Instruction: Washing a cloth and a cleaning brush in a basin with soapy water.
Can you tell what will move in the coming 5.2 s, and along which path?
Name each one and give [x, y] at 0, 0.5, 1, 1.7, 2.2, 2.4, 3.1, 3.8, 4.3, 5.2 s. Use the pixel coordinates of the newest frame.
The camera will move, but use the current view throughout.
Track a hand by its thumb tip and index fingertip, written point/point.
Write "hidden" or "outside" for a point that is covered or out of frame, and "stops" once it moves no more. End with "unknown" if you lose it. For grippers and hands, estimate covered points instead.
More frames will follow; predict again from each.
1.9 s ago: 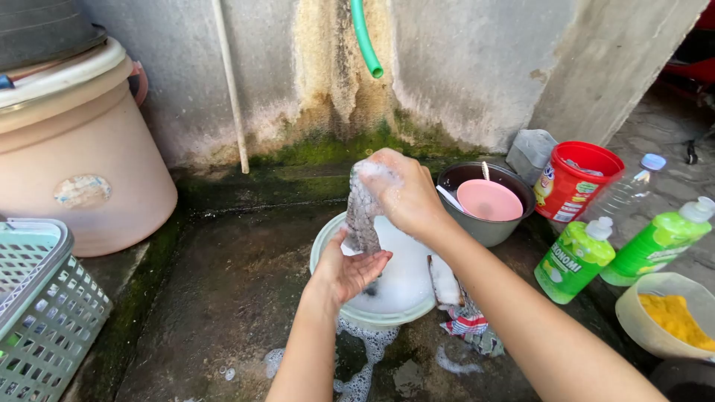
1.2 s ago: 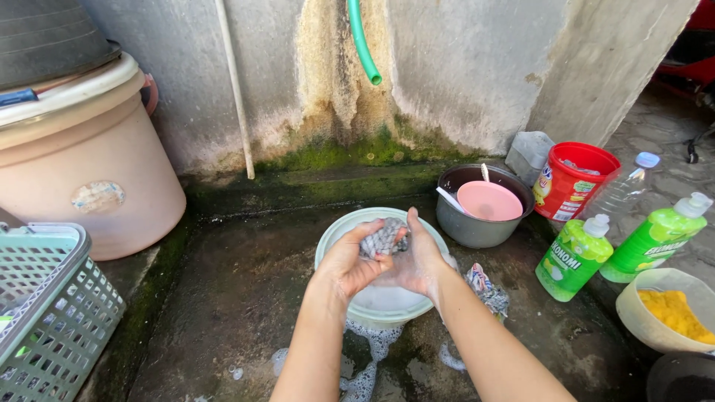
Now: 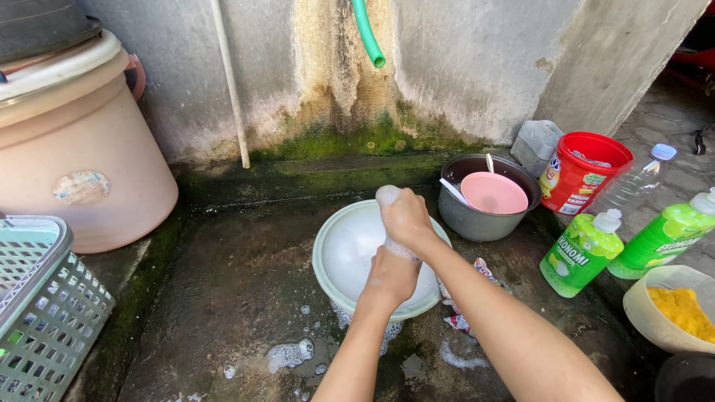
grey checkered cloth: [395, 232] [405, 233] [483, 250] [466, 291] [456, 301] [458, 297] [468, 296] stops
wooden scrub brush: [445, 290] [445, 290] [515, 276] [496, 264] [473, 264] [459, 256] [408, 226] [357, 247] [357, 247] [387, 237]
left hand: [413, 259]/[416, 254] [430, 261]/[425, 246] [446, 270]/[421, 254] [451, 294]/[425, 273] [434, 285]/[415, 277] [421, 276]/[412, 272] [380, 261]/[378, 257] [355, 267]/[350, 268] [352, 263]/[349, 255] [375, 279]/[368, 238]
right hand: [384, 202]/[386, 206] [394, 209]/[402, 211] [489, 230]/[497, 205] [472, 295]/[481, 270] [467, 298]/[467, 289] [473, 278]/[478, 267] [381, 238]/[388, 239] [388, 303]/[387, 295] [384, 218]/[389, 213] [374, 259]/[377, 255]

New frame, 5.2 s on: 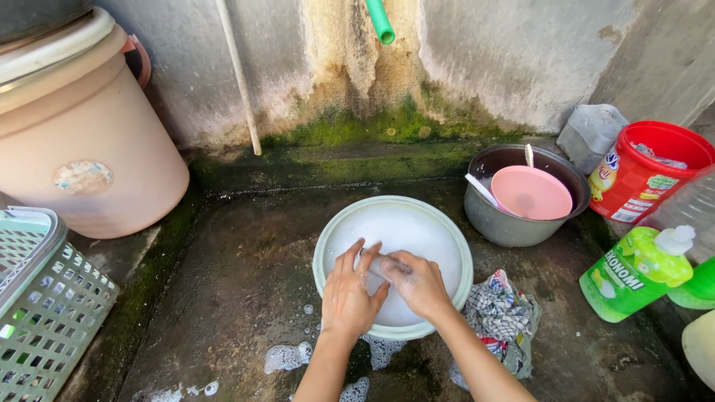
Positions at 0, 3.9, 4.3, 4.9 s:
right hand: [386, 264]/[390, 258] outside outside [424, 178]/[422, 196]

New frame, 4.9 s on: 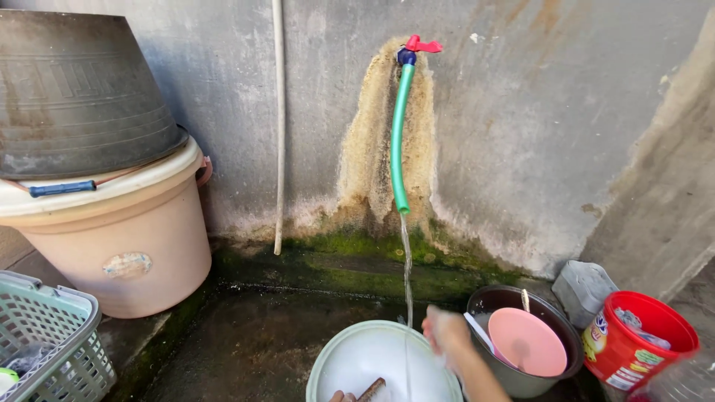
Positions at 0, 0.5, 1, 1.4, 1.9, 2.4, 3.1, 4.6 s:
wooden scrub brush: hidden outside [368, 395] [371, 392] [390, 383] [399, 390] [390, 392] outside
right hand: [430, 309]/[426, 327] [397, 396]/outside [404, 387]/[392, 399] [402, 374]/[394, 366] [401, 379]/[424, 377] [403, 392]/[412, 377] [399, 394]/[407, 367] outside/[448, 392]

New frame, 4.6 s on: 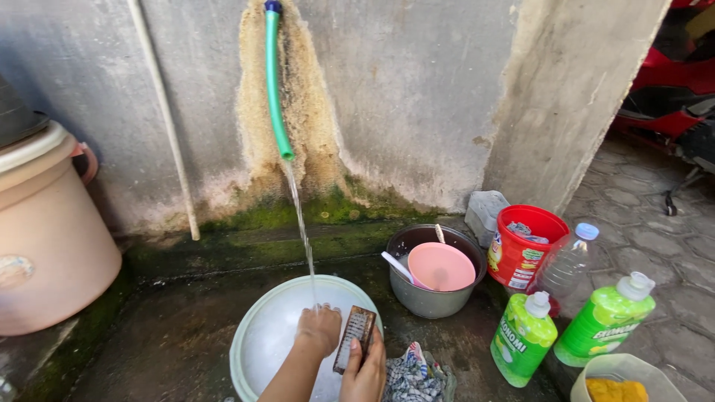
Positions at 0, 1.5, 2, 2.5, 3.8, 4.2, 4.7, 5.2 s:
wooden scrub brush: [354, 339] [356, 337] [342, 342] [324, 341] [327, 329] [312, 324] [317, 321] [325, 321]
left hand: [333, 331]/[333, 320] [322, 288]/[339, 296] [310, 313]/[320, 314] [310, 328]/[314, 319] [319, 335]/[308, 308] [311, 331]/[295, 317] [312, 331]/[300, 310] [320, 337]/[310, 308]
right hand: [358, 339]/[375, 326] [362, 335]/[376, 322] [350, 341]/[358, 323] [336, 332]/[337, 321] [318, 353]/[340, 309] [314, 352]/[327, 322] [320, 347]/[334, 330] [329, 343]/[339, 332]

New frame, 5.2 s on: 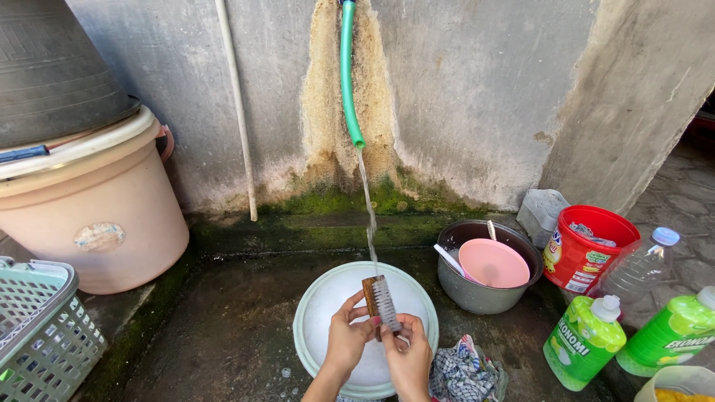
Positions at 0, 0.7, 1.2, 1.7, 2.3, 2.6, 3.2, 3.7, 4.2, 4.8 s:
wooden scrub brush: [381, 306] [378, 313] [375, 313] [375, 313] [369, 308] [364, 306] [318, 282] [155, 274] [97, 282] outside
left hand: [376, 320]/[366, 293] [372, 323]/[365, 302] [373, 327]/[363, 306] [371, 326]/[363, 306] [373, 314]/[361, 304] [370, 316]/[356, 300] [327, 283]/[312, 280] [148, 268]/[140, 274] [80, 282]/[92, 288] outside
right hand: [385, 327]/[394, 318] [373, 341]/[387, 327] [375, 342]/[386, 327] [373, 342]/[386, 330] [371, 341]/[388, 319] [372, 337]/[387, 315] [394, 326]/[393, 322] [395, 331]/[395, 325] [243, 289]/[248, 277] [27, 261]/[48, 271]

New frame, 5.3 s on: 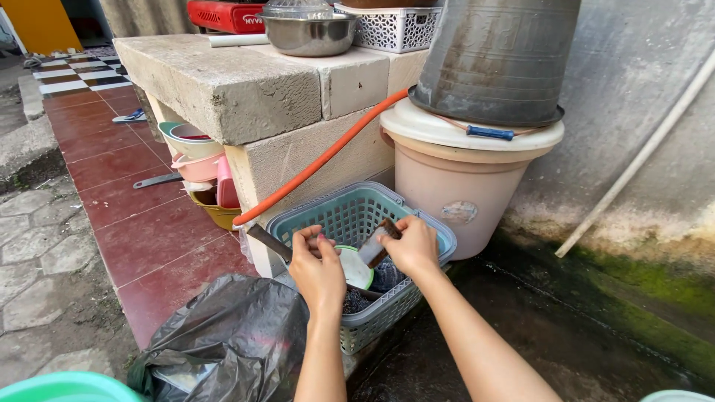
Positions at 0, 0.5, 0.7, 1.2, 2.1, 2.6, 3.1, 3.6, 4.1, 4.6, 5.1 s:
wooden scrub brush: [379, 242] [360, 272] [361, 275] stops
pale green basin: [678, 398] [678, 398] [678, 398] [678, 398] [678, 398] outside outside outside outside outside outside
left hand: [321, 236]/[320, 230] [315, 240]/[315, 239] [316, 241]/[315, 239] [320, 241]/[318, 237] outside outside outside outside outside outside outside
right hand: [380, 235]/[400, 227] [357, 265]/[371, 252] [376, 260]/[379, 254] [389, 232]/[385, 228] outside outside outside outside outside outside outside

